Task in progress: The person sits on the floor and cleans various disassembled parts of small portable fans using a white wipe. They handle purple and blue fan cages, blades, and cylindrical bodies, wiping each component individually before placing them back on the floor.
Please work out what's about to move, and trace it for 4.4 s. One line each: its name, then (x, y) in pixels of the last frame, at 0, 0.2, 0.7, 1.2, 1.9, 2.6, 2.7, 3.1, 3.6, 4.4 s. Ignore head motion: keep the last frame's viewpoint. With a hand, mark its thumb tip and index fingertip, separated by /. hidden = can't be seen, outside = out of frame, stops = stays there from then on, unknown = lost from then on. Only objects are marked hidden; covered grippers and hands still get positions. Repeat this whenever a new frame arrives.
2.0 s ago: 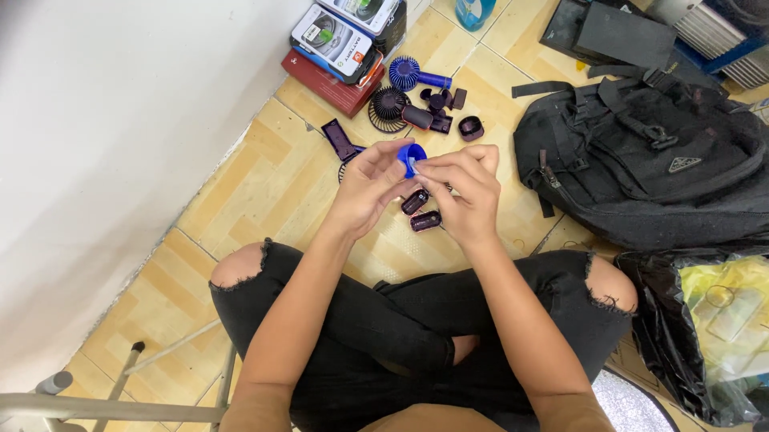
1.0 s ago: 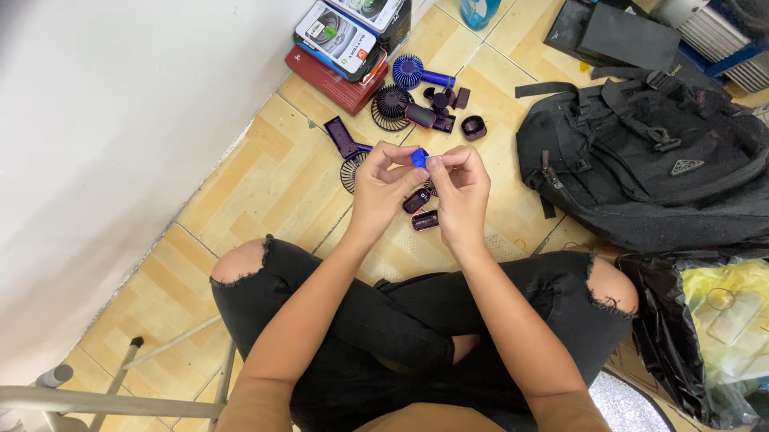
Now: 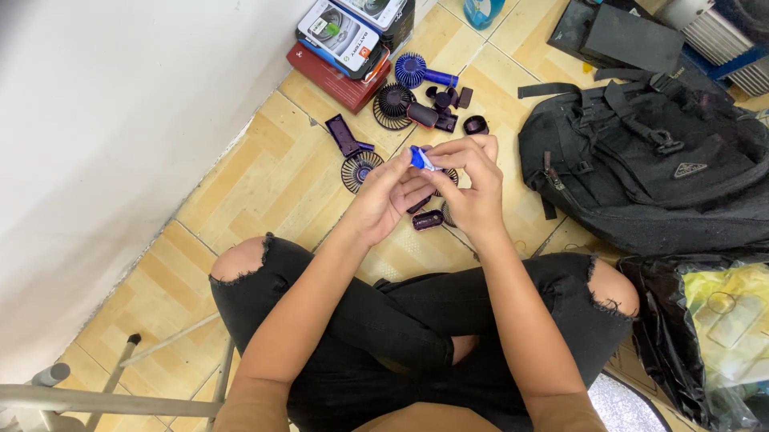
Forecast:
blue round fan base: (418, 157) (417, 159) (415, 159) (426, 149) (424, 149) (425, 152) (431, 167) (413, 153) (407, 148) (421, 159)
blue-stained wipe: (429, 163) (431, 166) (433, 166) (449, 152) (442, 145) (440, 158) (437, 155) (428, 155) (419, 161) (429, 155)
left hand: (403, 151)/(424, 154) (401, 148)/(426, 154) (397, 148)/(424, 149) (408, 150)/(421, 124) (413, 159)/(418, 119) (412, 156)/(422, 123) (418, 165)/(436, 137) (406, 155)/(411, 122) (400, 150)/(403, 125) (434, 177)/(420, 137)
right hand: (419, 167)/(429, 161) (423, 169)/(433, 167) (422, 168)/(437, 167) (438, 154)/(451, 151) (444, 150)/(449, 147) (439, 154)/(449, 152) (438, 153)/(449, 153) (424, 163)/(435, 159) (423, 165)/(434, 161) (424, 158)/(431, 149)

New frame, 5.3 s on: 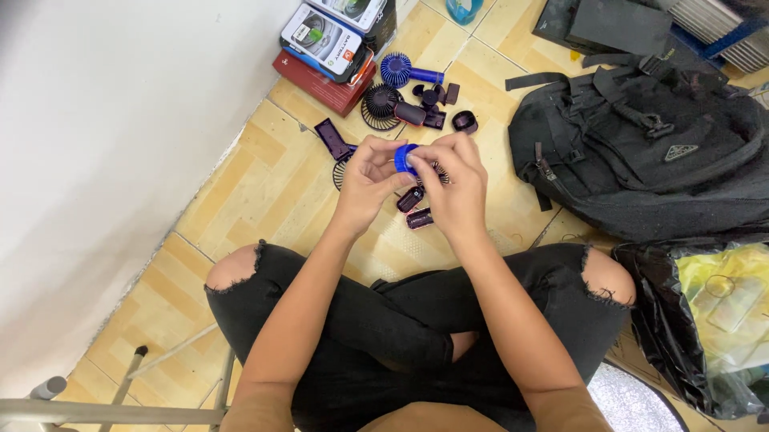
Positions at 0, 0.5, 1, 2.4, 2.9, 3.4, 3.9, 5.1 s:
blue round fan base: (406, 160) (412, 167) (415, 169) (392, 140) (386, 145) (391, 147) (386, 140) (375, 139)
blue-stained wipe: (419, 165) (417, 170) hidden (413, 132) (401, 150) (400, 136) (397, 143) (469, 103)
left hand: (413, 176)/(400, 140) (417, 183)/(411, 145) (421, 187)/(411, 146) (387, 109)/(410, 124) (368, 112)/(413, 112) (376, 114)/(417, 110) (368, 111)/(409, 105) (371, 117)/(381, 107)
right hand: (411, 160)/(411, 157) (425, 174)/(423, 165) (421, 176)/(423, 171) (405, 139)/(403, 115) (389, 143)/(389, 141) (393, 133)/(392, 132) (386, 146)/(387, 144) (462, 97)/(472, 81)

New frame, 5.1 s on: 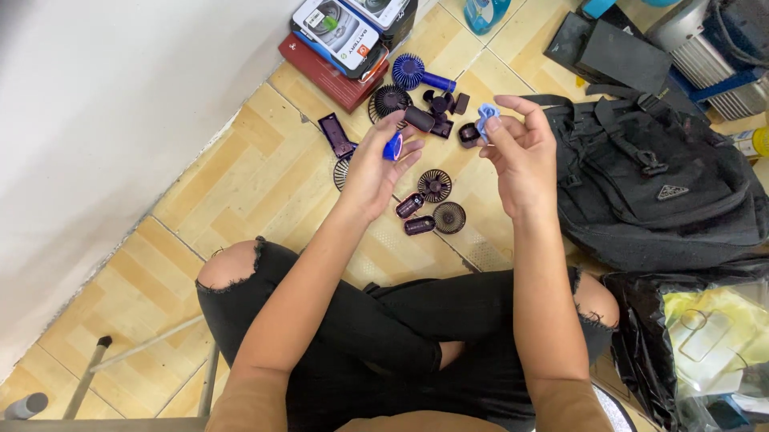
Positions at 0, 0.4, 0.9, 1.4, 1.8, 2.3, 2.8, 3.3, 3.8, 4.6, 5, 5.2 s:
blue round fan base: (393, 146) (427, 150) (434, 156) (441, 157) (460, 153) (451, 146) (454, 152) (457, 158) (451, 171) (432, 154) (419, 150) (418, 139)
blue-stained wipe: (487, 119) (474, 130) (442, 146) (466, 147) (486, 148) outside outside (741, 354) stops
white wipe: hidden hidden hidden outside outside outside outside outside (635, 253) (438, 157) (423, 148) (421, 141)
left hand: (393, 124)/(401, 114) (449, 167)/(416, 108) (447, 177)/(448, 126) (441, 177)/(443, 140) (453, 180)/(450, 125) (449, 169)/(446, 114) (450, 172)/(453, 122) (454, 178)/(459, 131) (454, 196)/(458, 152) (437, 167)/(441, 131) (408, 133)/(435, 137) (405, 130)/(432, 117)
right hand: (493, 117)/(502, 102) (485, 135)/(480, 121) (438, 148)/(448, 145) (442, 167)/(446, 164) (515, 162)/(517, 163) outside outside outside (640, 258)/(669, 241) (440, 171)/(435, 160) (426, 175)/(419, 154) (441, 165)/(418, 151)

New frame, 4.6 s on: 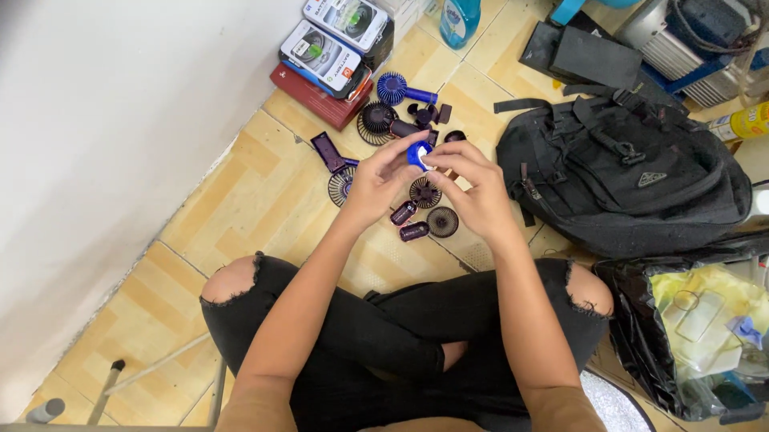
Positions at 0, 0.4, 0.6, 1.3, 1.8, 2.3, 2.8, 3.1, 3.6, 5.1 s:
blue round fan base: (419, 155) (408, 152) (405, 142) (419, 149) (420, 152) (419, 143) (431, 155) (438, 155) (437, 152) (407, 161)
white wipe: (424, 156) (410, 150) (408, 143) (428, 156) (432, 154) (433, 150) (451, 146) (459, 140) (458, 138) (429, 148)
left hand: (425, 166)/(426, 132) (396, 137)/(421, 139) (393, 134)/(417, 121) (399, 138)/(429, 132) (431, 162)/(421, 136) (427, 151)/(420, 128) (429, 163)/(428, 133) (438, 171)/(427, 128) (436, 163)/(427, 133) (414, 165)/(408, 136)
right hand: (428, 170)/(422, 159) (416, 175)/(407, 155) (429, 164)/(406, 153) (430, 163)/(435, 158) (429, 163)/(433, 157) (426, 156)/(435, 152) (447, 149)/(456, 150) (458, 143)/(462, 148) (456, 141)/(460, 149) (423, 149)/(435, 147)

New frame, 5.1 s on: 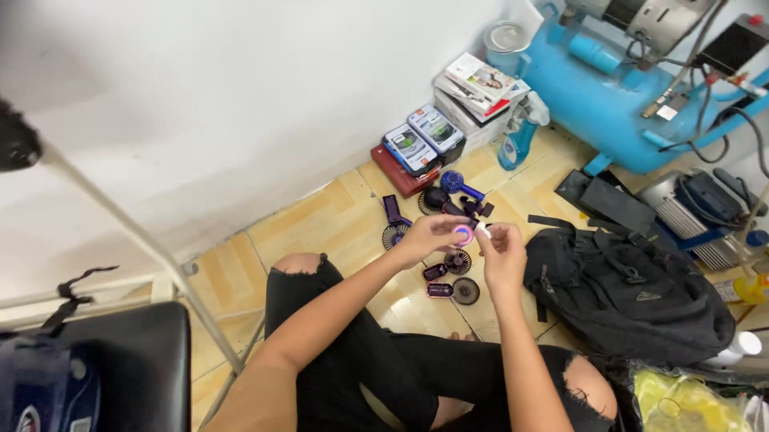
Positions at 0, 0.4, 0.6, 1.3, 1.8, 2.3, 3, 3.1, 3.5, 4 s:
white wipe: (483, 229) (466, 222) (469, 226) (461, 229) (447, 229) (481, 218) (462, 221) (463, 222) (464, 230) hidden
left hand: (468, 238)/(467, 219) (466, 229)/(468, 210) (467, 227)/(469, 208) (456, 227)/(461, 212) (445, 215)/(459, 214) (448, 217)/(463, 217) (458, 231)/(461, 226) (458, 231)/(460, 225) (449, 219)/(456, 225) (462, 229)/(463, 216)
right hand: (477, 231)/(487, 232) (472, 232)/(474, 224) (474, 234)/(477, 227) (454, 236)/(459, 236) (452, 229)/(455, 229) (484, 220)/(488, 221) (466, 227)/(462, 222) (470, 225)/(466, 219) (464, 233)/(462, 227) (472, 225)/(471, 219)

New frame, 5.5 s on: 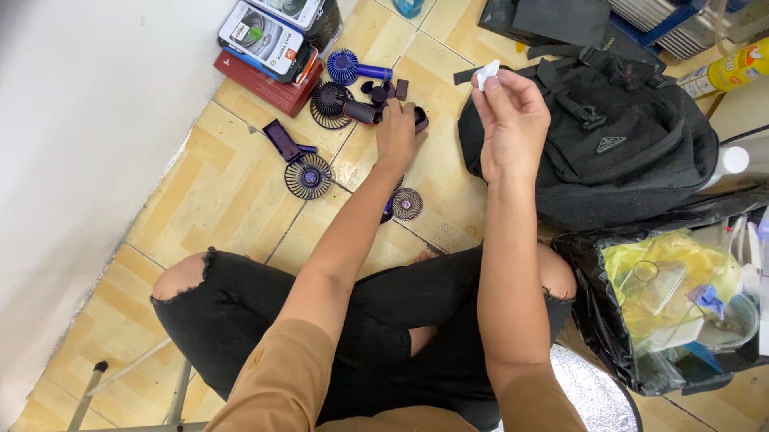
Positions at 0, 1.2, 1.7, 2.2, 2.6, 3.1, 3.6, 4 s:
white wipe: (487, 74) (335, 154) (338, 157) (322, 161) (322, 162) (327, 165) (333, 146) (340, 138)
dark purple fan base: (416, 119) (303, 156) (309, 159) (306, 154) (309, 147) (315, 154) (295, 158) (298, 154)
left hand: (421, 132)/(410, 107) (344, 159)/(318, 124) (347, 161)/(321, 125) (339, 158)/(321, 124) (342, 155)/(326, 125) (345, 161)/(329, 127) (339, 161)/(313, 126) (343, 160)/(312, 122)
right hand: (494, 83)/(498, 77) (342, 157)/(334, 155) (343, 149)/(341, 151) (329, 156)/(325, 157) (322, 161)/(315, 158) (337, 155)/(333, 156) (341, 145)/(334, 146) (349, 142)/(347, 139)

